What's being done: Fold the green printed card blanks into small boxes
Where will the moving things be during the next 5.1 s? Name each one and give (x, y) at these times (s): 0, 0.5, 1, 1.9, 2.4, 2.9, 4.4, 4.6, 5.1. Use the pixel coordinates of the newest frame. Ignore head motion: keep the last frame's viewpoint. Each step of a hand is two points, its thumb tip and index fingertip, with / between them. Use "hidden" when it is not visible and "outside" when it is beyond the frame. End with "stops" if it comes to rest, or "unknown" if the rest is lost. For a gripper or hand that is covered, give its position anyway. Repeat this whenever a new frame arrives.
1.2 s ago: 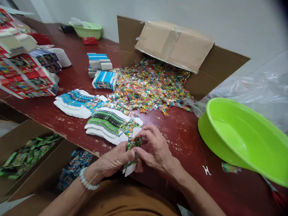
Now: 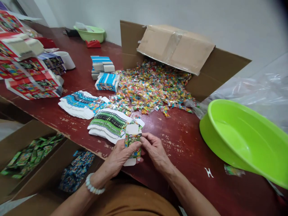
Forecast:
green printed card box: (133, 144) (137, 142) (132, 153) (130, 156) (131, 175) (104, 173) (126, 154) (127, 154) (122, 156)
left hand: (144, 143)/(143, 142) (139, 145)/(127, 129) (136, 141)/(134, 141) (129, 137)/(141, 140) (133, 161)/(134, 156) (105, 177)/(111, 165) (124, 133)/(137, 135) (124, 133)/(139, 136) (122, 138)/(131, 134)
right hand: (139, 138)/(137, 139) (143, 136)/(144, 128) (138, 140)/(140, 135) (136, 141)/(138, 143) (165, 111)/(166, 110) (162, 111)/(166, 112) (131, 145)/(133, 147) (129, 143)/(132, 143) (128, 154)/(127, 144)

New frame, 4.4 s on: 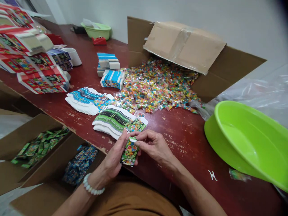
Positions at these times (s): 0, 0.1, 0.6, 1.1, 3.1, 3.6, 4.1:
green printed card box: (136, 125) (136, 125) (136, 125) (136, 125) (140, 160) (133, 182) (137, 164)
left hand: (128, 130)/(141, 132) (128, 130)/(142, 134) (126, 135)/(134, 132) unknown
right hand: (135, 142)/(137, 144) (133, 140)/(136, 140) (132, 150)/(131, 141) (146, 131)/(147, 127) (146, 146)/(148, 134) (143, 162)/(145, 163) (143, 148)/(145, 149)

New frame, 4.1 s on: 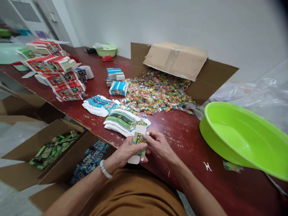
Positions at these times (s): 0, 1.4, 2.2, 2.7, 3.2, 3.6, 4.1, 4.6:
green printed card box: (139, 145) (135, 148) (130, 148) (130, 165) (119, 152) (130, 147) (129, 145) (128, 143)
left hand: (149, 144)/(148, 143) (135, 131)/(142, 138) (129, 131)/(140, 142) (128, 161)/(129, 156) (124, 154)/(128, 147) (135, 148)/(137, 135) (134, 132)/(136, 124) (131, 124)/(139, 125)
right hand: (144, 136)/(146, 137) (140, 135)/(141, 137) (133, 139)/(133, 142) (142, 114)/(142, 113) (149, 108)/(150, 111) (134, 137)/(133, 139) (135, 134)/(135, 136) (130, 132)/(132, 134)

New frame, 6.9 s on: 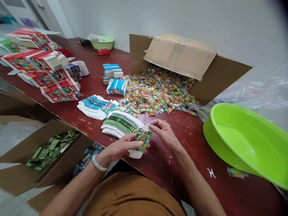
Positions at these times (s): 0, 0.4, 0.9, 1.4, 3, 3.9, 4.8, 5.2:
green printed card box: (141, 142) (139, 150) (134, 138) (138, 144) (146, 135) (142, 147) (136, 149) (135, 148)
left hand: (144, 142)/(148, 139) (139, 136)/(150, 140) (130, 133)/(141, 135) (148, 153)/(146, 154) (150, 141)/(147, 139) (143, 134)/(142, 133) (137, 131)/(146, 133) (135, 131)/(145, 130)
right hand: (149, 126)/(150, 128) (138, 140)/(141, 135) (158, 135)/(159, 133) (146, 142)/(142, 139) (148, 132)/(149, 139) (146, 132)/(148, 134) (139, 137)/(142, 137) (138, 134)/(141, 137)

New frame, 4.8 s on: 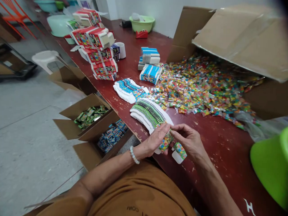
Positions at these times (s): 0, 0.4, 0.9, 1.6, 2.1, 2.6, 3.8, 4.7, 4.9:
green printed card box: (165, 141) (164, 140) (164, 147) (145, 146) (163, 136) (162, 139) hidden hidden hidden
green printed card box: (180, 151) (180, 151) (180, 151) (180, 151) (180, 151) (180, 151) (183, 151) (165, 140) (164, 137)
yellow wrapped candy: hidden hidden hidden (196, 110) (168, 127) hidden hidden hidden hidden
left hand: (170, 124)/(177, 129) (167, 123)/(175, 124) (169, 130)/(170, 128) (150, 149)/(153, 145) (170, 139)/(170, 128) (169, 126)/(169, 127) (99, 94)/(96, 91) (179, 150)/(176, 156) (177, 145)/(174, 146)
right hand: (172, 131)/(172, 131) (171, 128)/(172, 131) (175, 125)/(171, 127) (198, 111)/(193, 112) (173, 125)/(172, 127) (170, 131)/(168, 129) (184, 149)/(190, 140) (169, 142)/(172, 140) (172, 141)/(174, 134)

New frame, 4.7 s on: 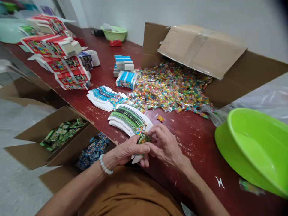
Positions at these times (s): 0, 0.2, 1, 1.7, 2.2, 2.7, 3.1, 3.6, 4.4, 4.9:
green printed card box: (142, 143) (140, 140) (144, 141) (146, 145) (143, 147) (144, 146) (141, 156) (122, 174) (137, 142) (137, 146)
orange wrapped candy: (160, 118) (160, 118) (160, 118) (160, 118) (160, 118) (160, 118) (160, 118) (161, 118) (142, 137) hidden
left hand: (152, 150)/(152, 156) (150, 146)/(149, 148) (155, 140)/(152, 138) (147, 136)/(145, 129) (146, 130)/(148, 131) (143, 130)/(150, 126) (147, 132)/(151, 129) (123, 179)/(129, 169) (141, 145)/(143, 137) (142, 133)/(145, 136)
right hand: (145, 144)/(148, 142) (148, 142)/(148, 136) (148, 137)/(151, 127) (152, 131)/(152, 133) (149, 135)/(149, 135) (147, 132)/(149, 133) (147, 141)/(147, 146) (160, 120)/(162, 119) (146, 133)/(147, 126) (145, 137)/(142, 131)

